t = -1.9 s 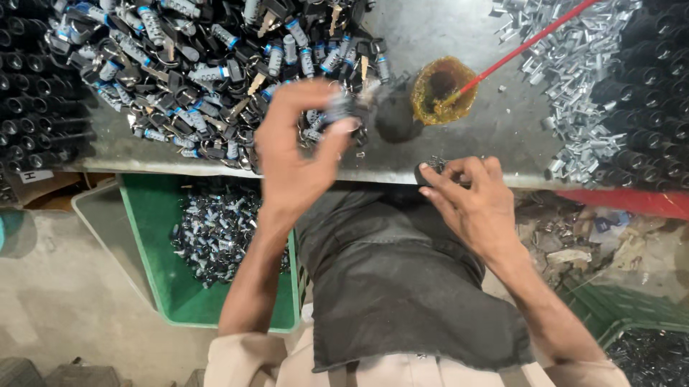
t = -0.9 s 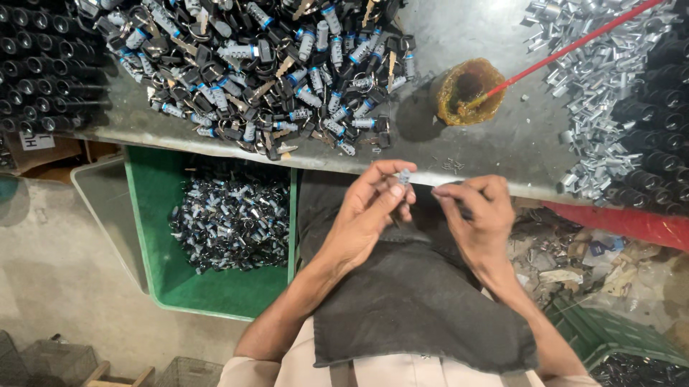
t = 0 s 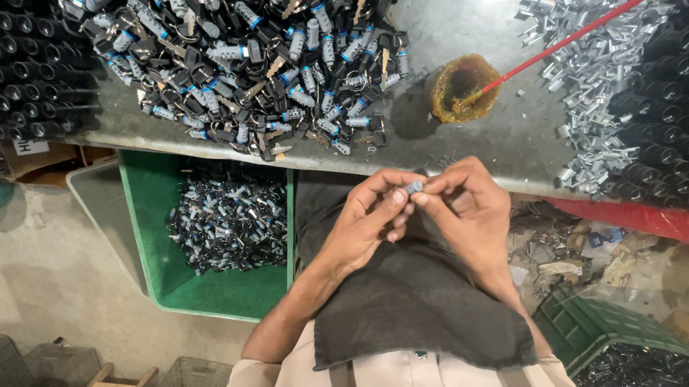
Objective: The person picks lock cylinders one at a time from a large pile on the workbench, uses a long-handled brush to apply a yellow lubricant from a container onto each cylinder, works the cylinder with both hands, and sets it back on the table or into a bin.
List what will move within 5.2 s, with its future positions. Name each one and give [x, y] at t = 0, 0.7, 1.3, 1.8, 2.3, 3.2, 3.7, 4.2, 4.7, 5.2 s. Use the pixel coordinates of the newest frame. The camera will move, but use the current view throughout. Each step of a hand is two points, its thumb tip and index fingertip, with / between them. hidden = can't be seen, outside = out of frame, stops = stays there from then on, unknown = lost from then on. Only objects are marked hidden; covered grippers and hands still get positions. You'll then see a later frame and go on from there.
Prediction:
long red-handled brush: [551, 49] [574, 125] [545, 120] [545, 120] [545, 120] [545, 120] [545, 120] [531, 118] [561, 146] [566, 100]
grey lock cylinder with key: [413, 189] [426, 125] hidden hidden hidden hidden hidden hidden hidden hidden
grey lock cylinder with key: [360, 123] [360, 123] [360, 123] [357, 134] [384, 184] [399, 172] [408, 176] [415, 142] [416, 139] hidden
left hand: [402, 192]/[417, 182] [406, 134]/[420, 129] [301, 210]/[303, 191] [352, 140]/[346, 131] [408, 189]/[406, 191] [397, 178]/[404, 169] [401, 181]/[412, 172] [401, 145]/[412, 142] [399, 138]/[420, 135] [369, 127]/[347, 114]
right hand: [421, 198]/[431, 189] [584, 113]/[577, 112] [445, 193]/[444, 167] [429, 192]/[429, 183] [423, 197]/[430, 188] [411, 182]/[418, 176] [418, 187]/[426, 180] [529, 124]/[546, 119] [566, 142]/[565, 139] [400, 182]/[394, 150]

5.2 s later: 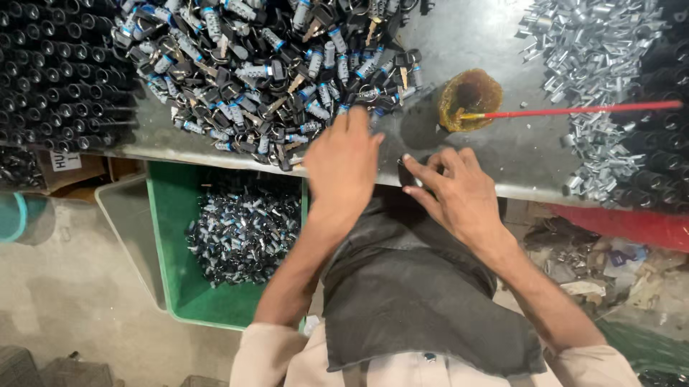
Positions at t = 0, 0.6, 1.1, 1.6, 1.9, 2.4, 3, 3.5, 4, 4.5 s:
long red-handled brush: [568, 110] [568, 110] [568, 110] [568, 110] [568, 110] [568, 110] [574, 91] [572, 150] [561, 106] [561, 106]
grey lock cylinder with key: hidden hidden hidden [366, 150] [419, 184] [425, 186] [426, 157] [432, 139] hidden hidden
grey lock cylinder with key: hidden [418, 103] [418, 103] [418, 103] [418, 103] [418, 103] [418, 103] [418, 103] [418, 103] [362, 133]
left hand: [380, 140]/[359, 127] [342, 99]/[341, 96] [393, 117]/[381, 111] [355, 132]/[375, 136] [411, 191]/[419, 175] [410, 192]/[422, 183] [407, 164]/[419, 159] [412, 146]/[427, 144] [338, 185]/[340, 168] [363, 131]/[376, 131]
right hand: [410, 192]/[404, 161] [459, 189]/[462, 193] [434, 195]/[440, 194] [441, 192]/[446, 186] [432, 195]/[442, 189] [434, 197]/[445, 194] [538, 125]/[569, 97] [562, 146]/[572, 146] [446, 196]/[446, 167] [440, 201]/[441, 191]

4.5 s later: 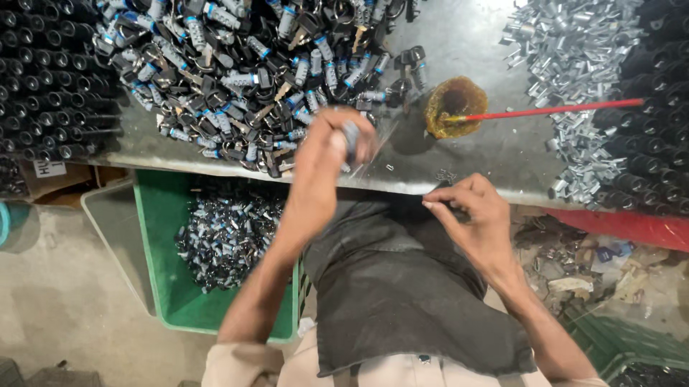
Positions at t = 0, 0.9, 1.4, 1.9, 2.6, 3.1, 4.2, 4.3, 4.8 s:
long red-handled brush: [545, 111] [545, 111] [545, 111] [545, 111] [546, 153] [554, 90] stops
grey lock cylinder with key: [351, 141] [407, 169] [411, 181] [419, 191] [420, 140] hidden hidden hidden hidden
grey lock cylinder with key: [337, 143] [337, 143] [337, 143] [337, 143] [337, 143] [337, 143] [413, 190] stops
left hand: [352, 138]/[365, 137] [412, 173]/[414, 159] [405, 186]/[417, 178] [407, 191]/[425, 185] [402, 148]/[415, 147] [305, 219]/[299, 199] [409, 197]/[419, 187] stops
right hand: [430, 204]/[431, 195] [428, 186]/[436, 182] [422, 193]/[427, 186] [425, 200]/[449, 173] [553, 153]/[552, 152] [421, 202]/[417, 173] [424, 199]/[433, 192] [425, 200]/[433, 194] [429, 204]/[438, 199]

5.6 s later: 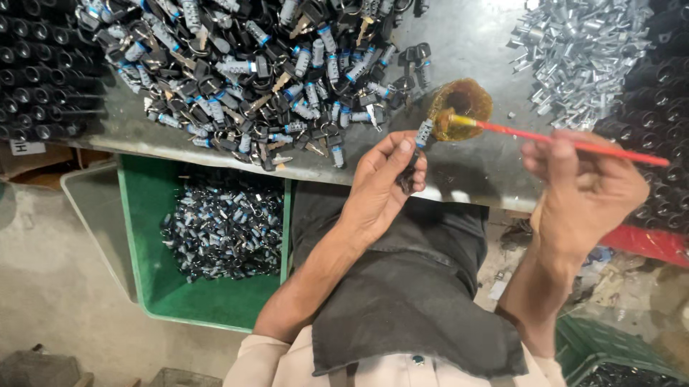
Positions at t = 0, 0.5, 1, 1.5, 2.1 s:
long red-handled brush: [558, 141] [576, 166] [551, 87] stops
grey lock cylinder with key: [424, 73] [424, 73] [393, 126] [359, 186] [391, 188]
left hand: [405, 145]/[417, 141] [381, 232]/[383, 207] [410, 69]/[423, 49] [356, 192]/[367, 182] [385, 195]/[395, 184]
right hand: [560, 137]/[557, 134] [572, 149]/[570, 149] [446, 200]/[446, 179] [424, 200]/[407, 182] [399, 202]/[409, 200]

